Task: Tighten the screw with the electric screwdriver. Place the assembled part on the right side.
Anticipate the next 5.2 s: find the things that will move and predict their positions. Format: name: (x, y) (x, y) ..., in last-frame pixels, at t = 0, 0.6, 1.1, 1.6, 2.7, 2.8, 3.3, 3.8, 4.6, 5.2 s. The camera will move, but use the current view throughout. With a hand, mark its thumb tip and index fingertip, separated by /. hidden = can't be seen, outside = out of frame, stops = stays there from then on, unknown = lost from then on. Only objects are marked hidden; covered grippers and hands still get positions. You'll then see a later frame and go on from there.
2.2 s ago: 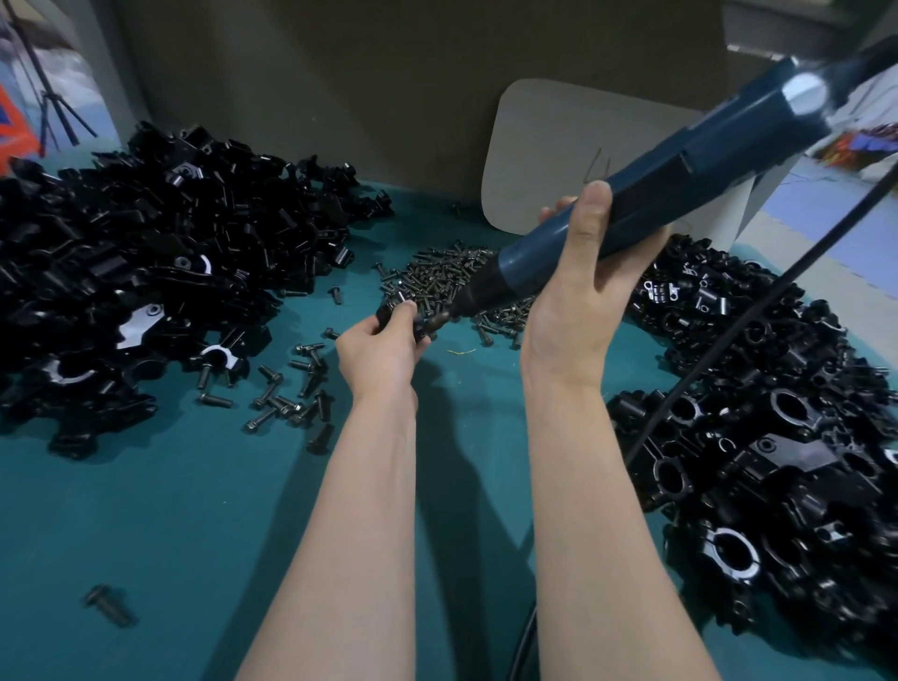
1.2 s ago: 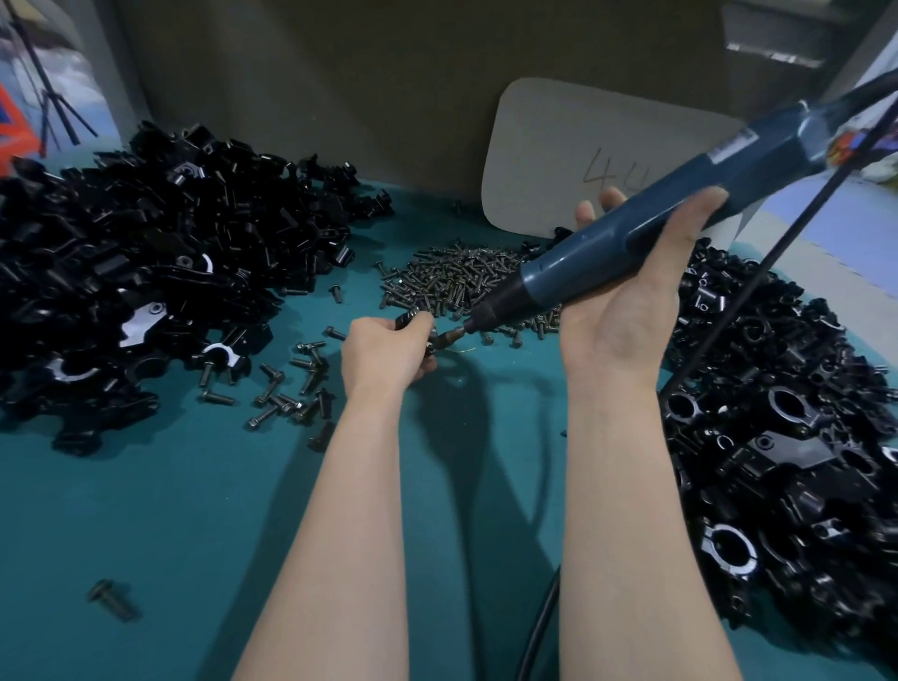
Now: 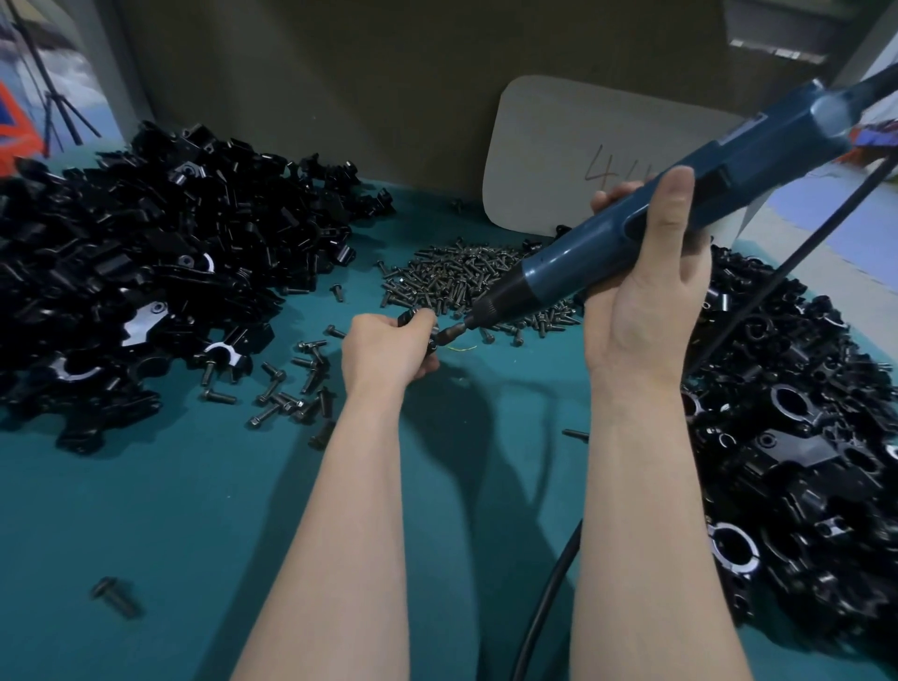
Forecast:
blue corded electric screwdriver: (648, 218) (647, 219) (654, 224) (662, 215) (633, 225) (628, 227) (627, 230) (622, 206) (541, 357) (554, 344)
black metal clamp: (411, 322) (412, 323) (401, 299) (401, 308) (391, 299) (391, 302) (392, 306) (395, 309) (407, 300) (437, 293)
left hand: (428, 314)/(425, 336) (429, 316)/(426, 337) (418, 292)/(422, 311) (404, 289)/(411, 306) (406, 284)/(412, 304) (406, 290)/(412, 309) (412, 300)/(414, 317) (410, 298)/(411, 328) (426, 290)/(418, 294) (461, 288)/(443, 268)
right hand: (659, 187)/(648, 178) (662, 188)/(688, 165) (697, 169)/(684, 157) (667, 177)/(675, 175) (649, 183)/(678, 184) (653, 188)/(665, 184) (645, 192)/(659, 185) (664, 184)/(632, 153) (511, 336)/(567, 303) (468, 300)/(452, 337)

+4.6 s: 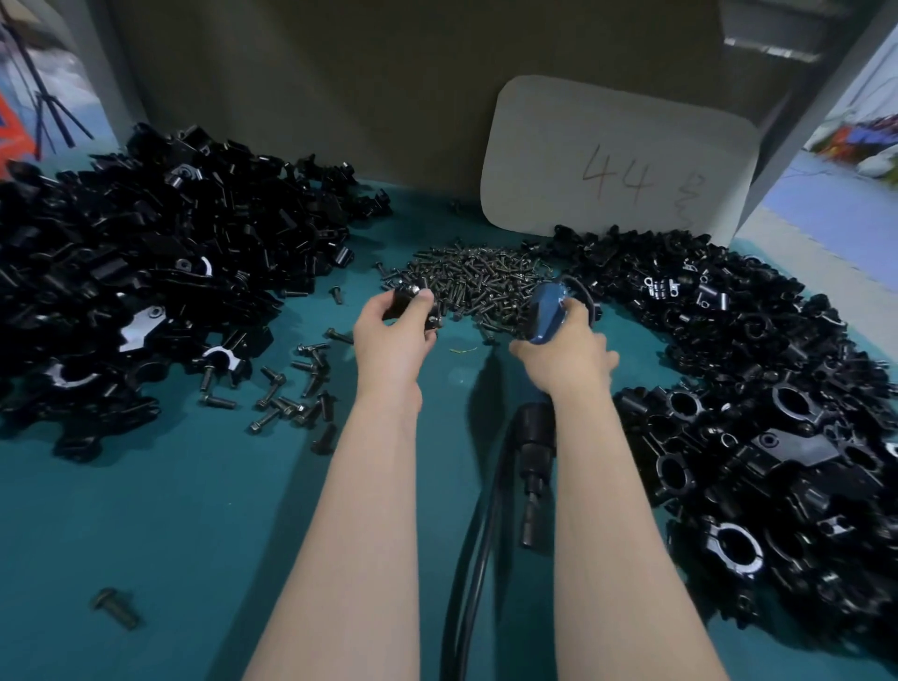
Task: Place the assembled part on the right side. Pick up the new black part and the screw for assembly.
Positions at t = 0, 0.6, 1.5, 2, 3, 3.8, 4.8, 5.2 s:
blue corded electric screwdriver: (542, 358) (555, 345) (547, 366) (578, 312) (609, 327) (609, 328) (612, 329) (599, 327)
black metal clamp: (407, 302) (437, 295) (427, 301) (414, 286) (390, 313) stops
left hand: (426, 292)/(417, 296) (462, 290)/(443, 270) (432, 289)/(426, 292) (412, 253)/(438, 246) (407, 290)/(407, 310) stops
right hand: (511, 338)/(567, 304) (468, 301)/(453, 339) (516, 325)/(573, 320) (574, 247)/(553, 279) (646, 267)/(647, 274) (658, 277)/(653, 297) (658, 278)/(663, 289) (632, 277)/(623, 291)

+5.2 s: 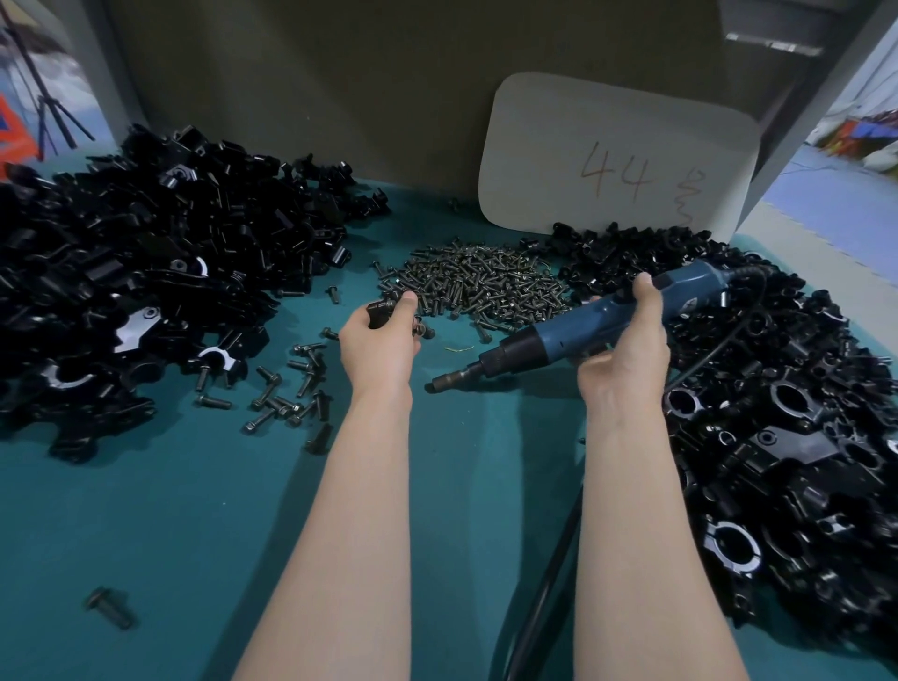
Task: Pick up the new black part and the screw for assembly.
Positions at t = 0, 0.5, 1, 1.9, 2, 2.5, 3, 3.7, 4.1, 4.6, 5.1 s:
blue corded electric screwdriver: (595, 324) (617, 315) (599, 303) (600, 300) (600, 301) (608, 303) (533, 363) (565, 338) stops
black metal clamp: (387, 315) (392, 313) (391, 314) (388, 314) (388, 315) (391, 314) (389, 306) (358, 301) (361, 242) (399, 298) (426, 307)
small metal screw: hidden hidden hidden hidden hidden hidden hidden hidden hidden (471, 289) (457, 310)
left hand: (405, 290)/(403, 309) (416, 291)/(412, 317) (412, 291)/(413, 316) (410, 290)/(410, 319) (410, 288)/(410, 319) (412, 291)/(412, 318) (399, 287)/(398, 296) (370, 274)/(369, 282) (343, 206)/(365, 223) (405, 278)/(409, 286) (432, 288)/(435, 294)
right hand: (628, 274)/(620, 287) (660, 269)/(644, 290) (639, 260)/(628, 278) (634, 256)/(649, 278) (633, 259)/(648, 279) (645, 261)/(646, 283) (518, 325)/(590, 290) (455, 278)/(453, 277) (387, 324)/(381, 320) (476, 302)/(474, 291) (466, 318)/(460, 314)

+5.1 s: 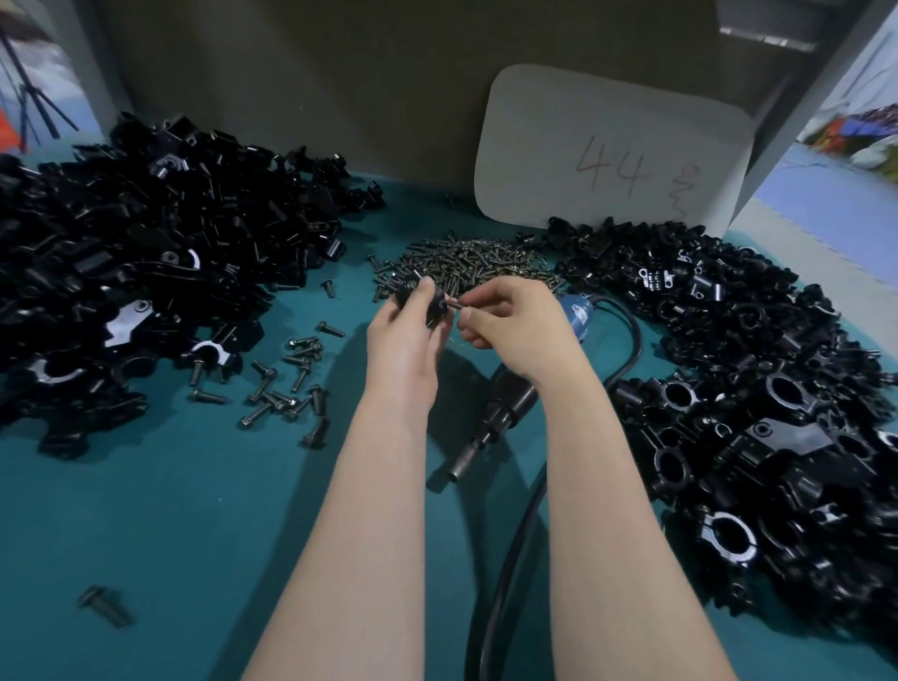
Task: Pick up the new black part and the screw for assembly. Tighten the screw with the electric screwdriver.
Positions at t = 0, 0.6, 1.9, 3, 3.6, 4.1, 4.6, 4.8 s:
blue corded electric screwdriver: (564, 331) (564, 331) (529, 363) (618, 304) (612, 307) (595, 306) (597, 308) (591, 313)
black metal clamp: (424, 300) (433, 286) (424, 294) (387, 302) (364, 299) stops
small metal screw: (455, 303) (464, 296) hidden (426, 305) hidden hidden hidden hidden
left hand: (429, 281)/(432, 287) (452, 271)/(444, 254) (417, 275)/(433, 284) (401, 279)/(404, 294) (376, 274)/(385, 294) stops
right hand: (464, 312)/(458, 307) (470, 289)/(468, 307) (512, 334)/(574, 331) (645, 260)/(636, 287) (674, 255)/(649, 289) (649, 249)/(620, 268) stops

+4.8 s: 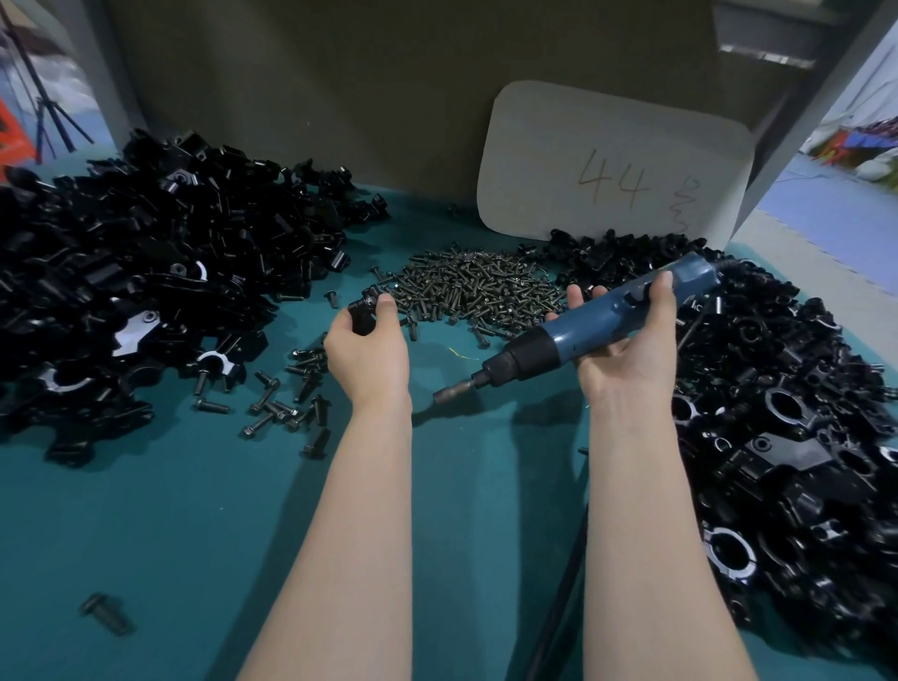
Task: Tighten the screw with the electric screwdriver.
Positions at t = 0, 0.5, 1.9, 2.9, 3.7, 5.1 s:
blue corded electric screwdriver: (589, 326) (608, 318) (610, 319) (601, 309) (600, 289) (594, 271)
black metal clamp: (366, 313) (372, 313) (395, 313) (385, 320) stops
left hand: (380, 290)/(385, 307) (387, 294)/(393, 315) (409, 294)/(411, 310) (395, 300)/(397, 312) stops
right hand: (648, 269)/(621, 280) (642, 264)/(629, 286) (667, 272)/(660, 300) (669, 265)/(649, 279) (637, 248)/(643, 252) (606, 229)/(630, 229)

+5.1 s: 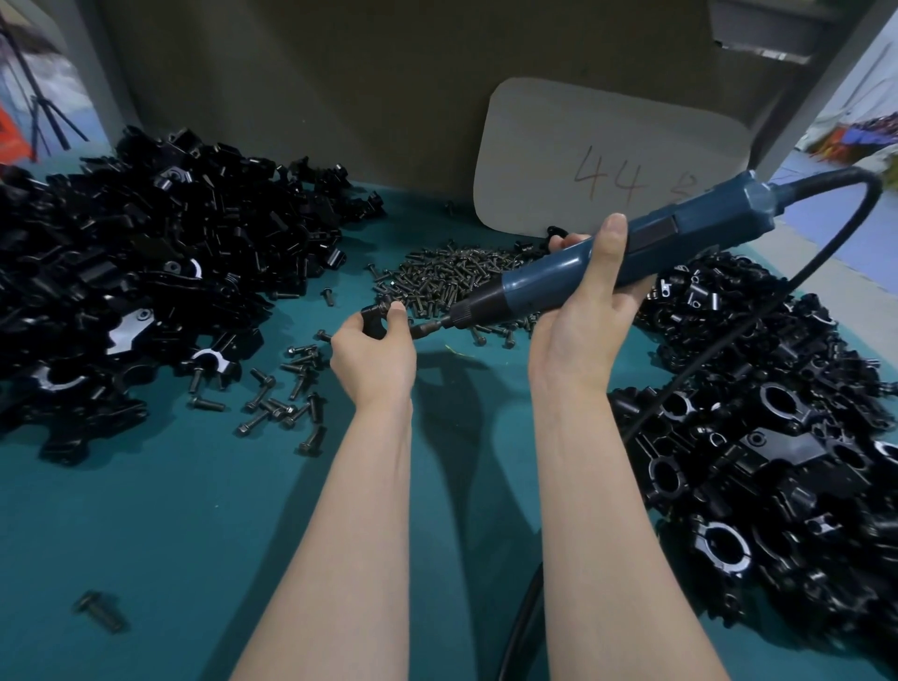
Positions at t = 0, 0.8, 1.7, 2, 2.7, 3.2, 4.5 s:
right hand: (601, 225)/(625, 224) (595, 213)/(626, 212) (631, 208)/(659, 214) (630, 215)/(652, 217) (671, 217)/(676, 225) (629, 215)/(635, 213) (654, 212)/(656, 226)

